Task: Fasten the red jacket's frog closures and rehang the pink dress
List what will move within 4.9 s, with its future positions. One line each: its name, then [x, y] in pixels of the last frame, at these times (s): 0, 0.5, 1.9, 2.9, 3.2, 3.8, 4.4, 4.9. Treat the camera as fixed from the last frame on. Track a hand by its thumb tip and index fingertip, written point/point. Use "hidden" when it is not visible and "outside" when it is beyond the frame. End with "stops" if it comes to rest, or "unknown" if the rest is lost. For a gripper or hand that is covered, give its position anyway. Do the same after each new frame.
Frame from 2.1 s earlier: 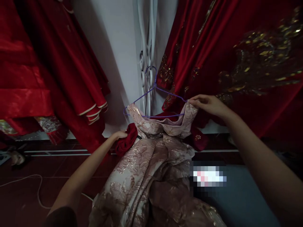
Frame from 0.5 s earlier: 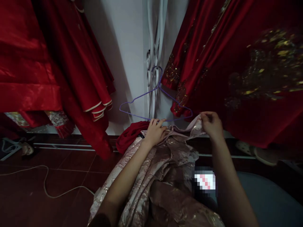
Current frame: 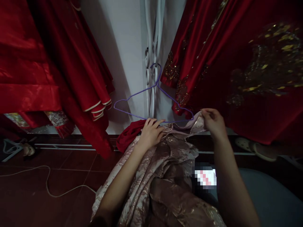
red jacket with frog closures: [129, 136] [129, 136] [129, 136] [129, 136] [129, 136] [125, 124] [131, 119] [136, 117]
purple wire hanger: [156, 102] [160, 101] [162, 99] [160, 100] [161, 99] [161, 100] [159, 100] [158, 101]
left hand: [164, 133]/[166, 132] [178, 129]/[179, 127] [124, 116]/[126, 116] [135, 104]/[136, 104] [133, 112]/[134, 114] [130, 105]/[128, 106] [143, 91]/[138, 93] [153, 86]/[147, 91]
right hand: [202, 112]/[201, 111] [189, 94]/[187, 93] [189, 92]/[189, 93] [185, 95]/[186, 96] [185, 93]/[187, 96] [184, 94]/[187, 96] [181, 100]/[185, 101] [156, 100]/[156, 101]

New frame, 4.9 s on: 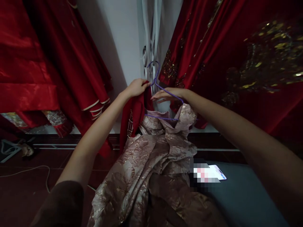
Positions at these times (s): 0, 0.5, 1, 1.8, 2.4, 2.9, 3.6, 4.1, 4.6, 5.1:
red jacket with frog closures: [134, 115] [141, 111] [154, 108] [156, 110] [155, 113] stops
purple wire hanger: [156, 100] [156, 100] [158, 97] [157, 85] stops
left hand: [151, 84]/[145, 89] [150, 85]/[148, 90] [153, 92]/[150, 89] [153, 91]/[151, 89] [154, 119]/[155, 115] [154, 121]/[152, 118] [155, 122]/[156, 119] [157, 123]/[161, 122] [158, 129]/[161, 121] [155, 132]/[155, 130]
right hand: [154, 99]/[154, 100] [158, 106]/[157, 102] [201, 96]/[201, 91] [154, 105]/[159, 107] [155, 120]/[157, 117] [158, 122]/[159, 116] [159, 120]/[156, 114] [159, 122]/[157, 117] [163, 126]/[163, 111] [163, 127]/[161, 114]

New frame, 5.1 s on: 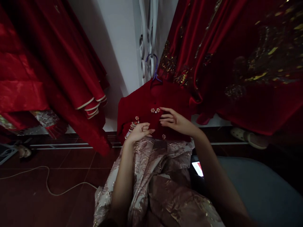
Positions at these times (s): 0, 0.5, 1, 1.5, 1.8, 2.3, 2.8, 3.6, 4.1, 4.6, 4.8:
left hand: [155, 130]/[155, 127] [146, 125]/[145, 123] [135, 122]/[135, 122] [139, 122]/[139, 120] [141, 123]/[139, 120] [138, 122]/[138, 120] [140, 134]/[143, 126] [146, 134]/[130, 125] [138, 128]/[132, 123] [141, 123]/[141, 120] [147, 130]/[147, 122]
right hand: [163, 124]/[160, 110] [145, 130]/[150, 123] [147, 126]/[149, 122] [143, 120]/[145, 118] [144, 120]/[146, 117] [143, 119]/[142, 119] [161, 133]/[157, 132] [162, 131]/[159, 129] [156, 133]/[157, 130] [156, 128]/[160, 126] [158, 127]/[160, 124]

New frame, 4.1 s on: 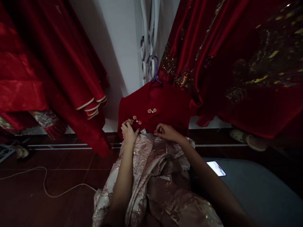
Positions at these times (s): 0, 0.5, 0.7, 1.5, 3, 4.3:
left hand: [138, 129]/[131, 124] [141, 125]/[141, 121] [147, 131]/[147, 124] [146, 130]/[144, 126] [150, 131]/[149, 129] [150, 134]/[148, 132]
right hand: [156, 134]/[157, 131] [156, 130]/[160, 128] [158, 129]/[160, 125] [151, 128]/[150, 126] [152, 128]/[151, 126] [153, 133]/[153, 131]

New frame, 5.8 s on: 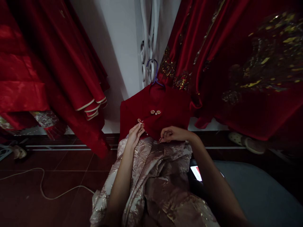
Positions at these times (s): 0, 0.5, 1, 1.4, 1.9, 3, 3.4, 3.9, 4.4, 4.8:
red jacket with frog closures: [155, 113] [155, 114] [155, 114] [157, 114] [158, 113] [158, 109] [158, 103] [148, 108] [126, 139] [126, 139]
purple wire hanger: [156, 81] [156, 81] [156, 81] [156, 81] [156, 81] [156, 81] [156, 81] [156, 81] [157, 97] [157, 97]
left hand: [140, 126]/[142, 123] [141, 126]/[142, 124] [141, 126]/[142, 124] [154, 122]/[154, 122] [158, 115]/[157, 112] [139, 107]/[143, 93] [133, 112]/[129, 98] [124, 110]/[126, 115] [131, 106]/[131, 97] [135, 100]/[134, 105]
right hand: [163, 142]/[162, 140] [162, 142]/[162, 140] [163, 143]/[162, 140] [171, 145]/[169, 142] [173, 146]/[171, 144] [158, 99]/[171, 98] [171, 98]/[175, 98] [189, 95]/[190, 101] [193, 95]/[190, 95] [190, 96]/[188, 96]

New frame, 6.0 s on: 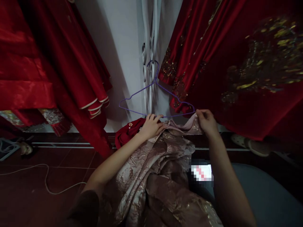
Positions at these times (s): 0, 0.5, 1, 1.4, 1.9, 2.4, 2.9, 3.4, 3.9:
left hand: [166, 129]/[163, 127] [162, 130]/[159, 129] [178, 119]/[177, 122] [125, 112]/[127, 115] [122, 114]/[125, 115] [123, 108]/[125, 111] [124, 108]/[125, 110] [128, 106]/[129, 109] [133, 90]/[137, 96]
right hand: [197, 111]/[197, 113] [199, 105]/[198, 106] [189, 91]/[187, 93] [191, 87]/[191, 92] [191, 86]/[193, 91] [191, 86]/[193, 91] [190, 87]/[192, 92] [189, 87]/[191, 92] [186, 88]/[188, 95]

